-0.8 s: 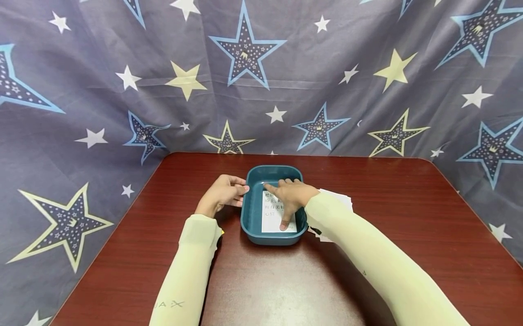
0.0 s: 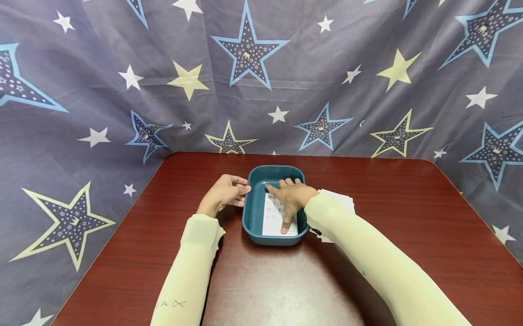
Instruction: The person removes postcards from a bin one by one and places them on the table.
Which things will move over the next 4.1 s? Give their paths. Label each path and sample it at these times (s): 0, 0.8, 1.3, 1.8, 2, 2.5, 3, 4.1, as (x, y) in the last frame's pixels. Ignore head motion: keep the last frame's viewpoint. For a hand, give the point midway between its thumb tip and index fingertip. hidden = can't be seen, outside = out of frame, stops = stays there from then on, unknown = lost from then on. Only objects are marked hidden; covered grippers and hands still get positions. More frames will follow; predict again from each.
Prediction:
white postcard with writing: (280, 213) (280, 215) (279, 214) (277, 213) (277, 212) (278, 203) (300, 185) (338, 217)
right hand: (266, 207) (266, 209) (265, 210) (264, 201) (263, 198) (266, 182) (295, 165) (325, 201)

